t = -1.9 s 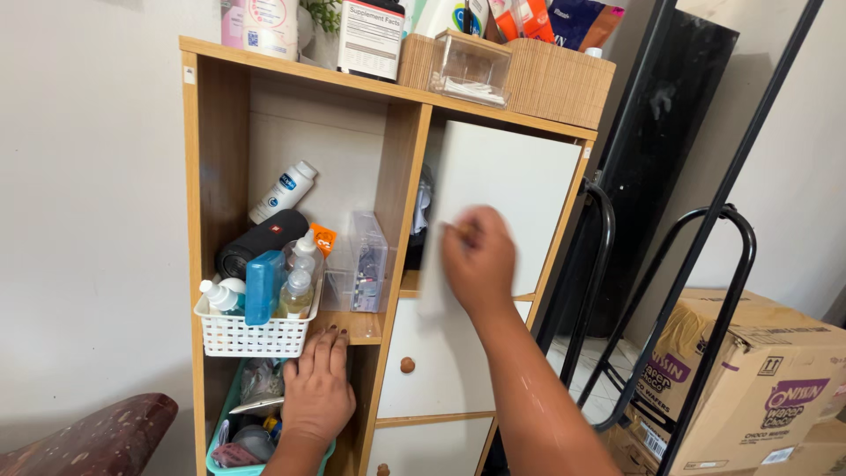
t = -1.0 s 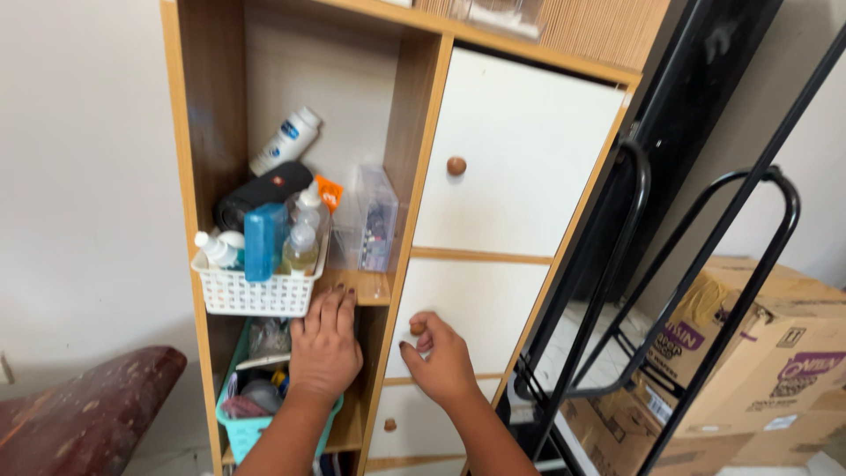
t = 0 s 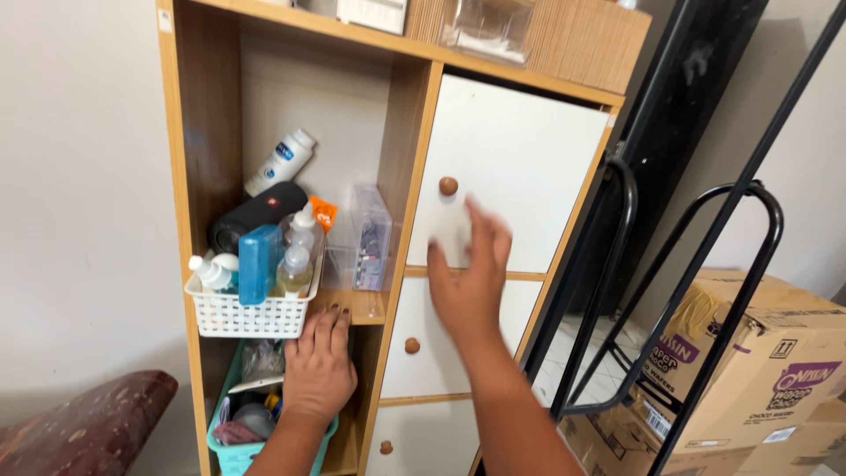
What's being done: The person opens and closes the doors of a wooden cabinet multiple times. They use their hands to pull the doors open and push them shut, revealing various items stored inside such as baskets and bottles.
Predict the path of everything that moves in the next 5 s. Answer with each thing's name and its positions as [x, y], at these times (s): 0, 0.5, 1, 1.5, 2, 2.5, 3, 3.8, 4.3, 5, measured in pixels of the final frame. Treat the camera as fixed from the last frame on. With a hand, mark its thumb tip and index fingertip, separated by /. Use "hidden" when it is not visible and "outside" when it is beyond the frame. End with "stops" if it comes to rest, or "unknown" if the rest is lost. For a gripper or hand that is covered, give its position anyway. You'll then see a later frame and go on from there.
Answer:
white cabinet door with wooden knob: [512, 176] [538, 206] [501, 185] [501, 185] [501, 185] [501, 185] [501, 185] [501, 185] [501, 185] hidden
white cabinet door with wooden knob: [452, 341] [452, 341] [452, 341] [495, 370] [463, 334] stops
white cabinet door with wooden knob: [423, 440] [423, 440] [423, 440] [423, 440] [423, 440] [445, 443] [436, 427] stops
right hand: [435, 248]/[464, 209] [512, 235]/[528, 219] [414, 370]/[416, 332] [482, 414]/[482, 406] outside/[380, 473] outside outside/[400, 473] outside outside outside

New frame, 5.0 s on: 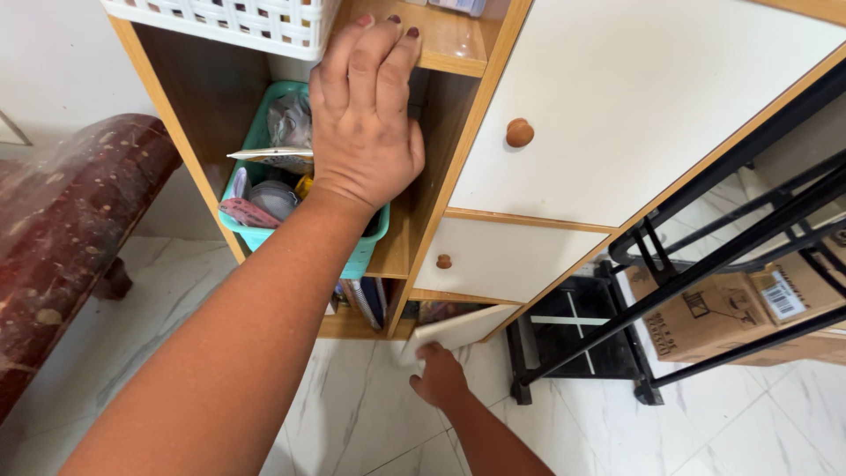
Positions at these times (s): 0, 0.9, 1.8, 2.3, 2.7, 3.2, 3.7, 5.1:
white cabinet door with wooden knob: [456, 331] [456, 318] [458, 316] [458, 316] [464, 326] [462, 328] [460, 311] [478, 344]
right hand: [414, 379]/[423, 356] [400, 355]/[410, 316] [398, 388]/[411, 336] [401, 368]/[413, 321] [420, 370]/[423, 353] [413, 409]/[423, 363] [408, 349]/[413, 316] [446, 386]/[444, 380]

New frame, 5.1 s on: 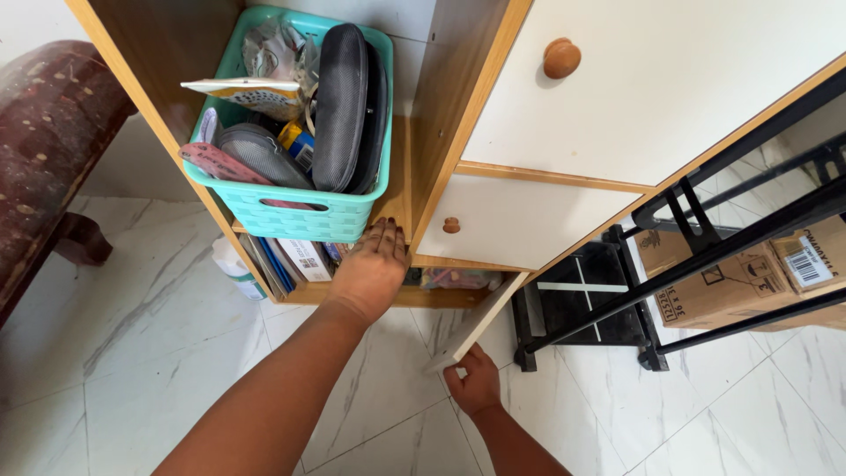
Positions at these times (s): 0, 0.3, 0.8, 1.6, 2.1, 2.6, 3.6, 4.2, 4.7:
white cabinet door with wooden knob: [520, 222] [520, 222] [520, 222] [520, 222] [520, 222] [520, 222] [511, 230] [524, 264] [508, 230]
white cabinet door with wooden knob: [478, 321] [462, 286] [462, 286] [460, 286] [460, 286] [461, 286] [450, 297] stops
right hand: [444, 363]/[442, 357] [407, 341]/[420, 295] [413, 331]/[417, 300] [412, 370]/[416, 316] [413, 339]/[413, 311] [413, 326]/[414, 299] [421, 270]/[443, 229] [497, 310]/[485, 299] [478, 294]/[499, 253]

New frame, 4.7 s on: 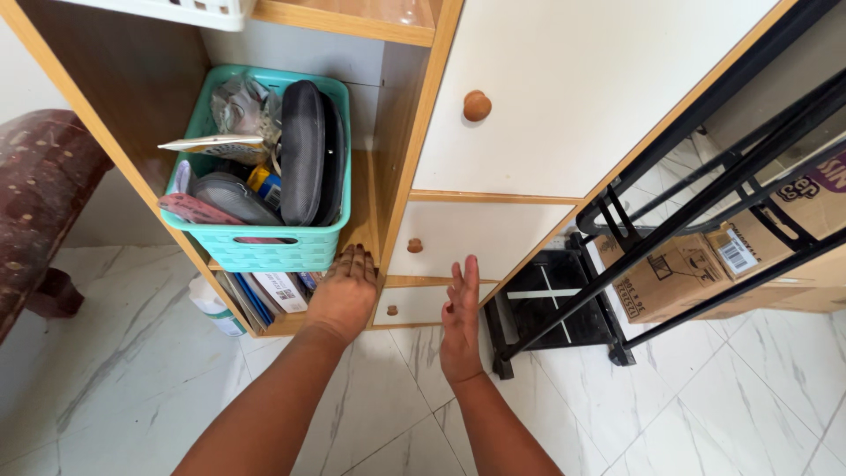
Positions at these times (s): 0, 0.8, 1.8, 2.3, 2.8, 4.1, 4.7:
white cabinet door with wooden knob: [473, 241] [477, 251] [512, 268] [474, 240] [523, 300] [471, 260] [557, 306]
right hand: [450, 303]/[468, 262] [468, 291]/[462, 275] [494, 307]/[475, 308] [421, 268]/[416, 244] [533, 344]/[524, 336] [447, 287]/[433, 298] [584, 342]/[575, 329]

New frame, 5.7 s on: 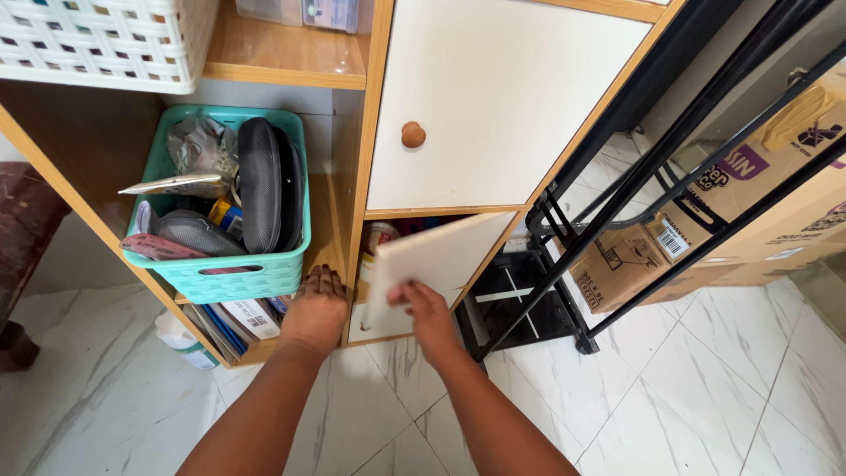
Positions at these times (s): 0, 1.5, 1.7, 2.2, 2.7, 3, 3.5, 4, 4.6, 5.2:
white cabinet door with wooden knob: [492, 112] [492, 112] [488, 119] [621, 219] [527, 176] [490, 124] [566, 210] [595, 219] [488, 126] [615, 224]
right hand: [411, 290]/[398, 299] [412, 204]/[425, 180] [399, 149]/[404, 139] [647, 262]/[654, 240] [492, 248]/[488, 235] [409, 163]/[407, 133] [575, 259]/[556, 239] [621, 260]/[604, 243] [398, 168]/[396, 134] [665, 264]/[648, 249]

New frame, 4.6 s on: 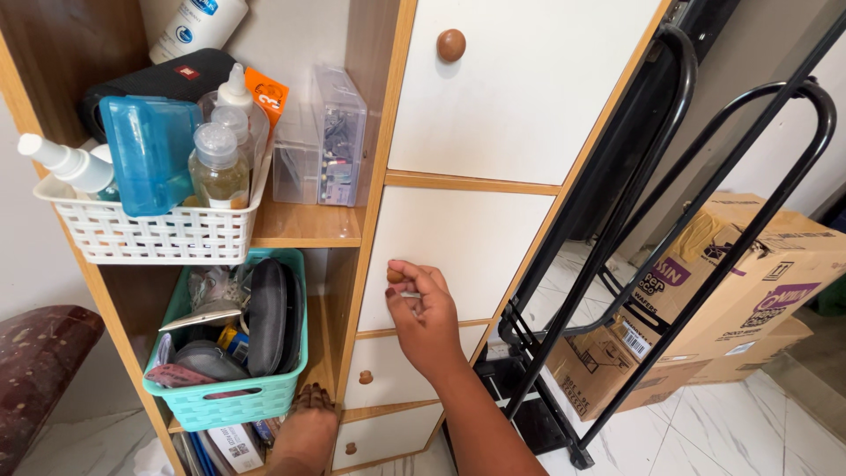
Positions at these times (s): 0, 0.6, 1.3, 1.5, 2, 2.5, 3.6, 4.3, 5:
white cabinet door with wooden knob: [453, 260] [573, 322] [451, 267] [451, 263] [542, 321] [539, 320] [574, 317] [453, 262] [546, 321]
left hand: [320, 418]/[318, 397] [322, 416]/[319, 393] [320, 420]/[318, 409] [321, 423]/[319, 415] [321, 423]/[322, 421] [320, 423]/[319, 416] [321, 424]/[321, 420] [321, 424]/[322, 426] unknown
right hand: [390, 292]/[388, 266] [620, 355]/[605, 343] [396, 310]/[398, 278] [377, 294]/[381, 264] [561, 358]/[546, 347] [555, 362]/[540, 347] [610, 353]/[594, 339] [392, 306]/[392, 268] [589, 366]/[579, 341]

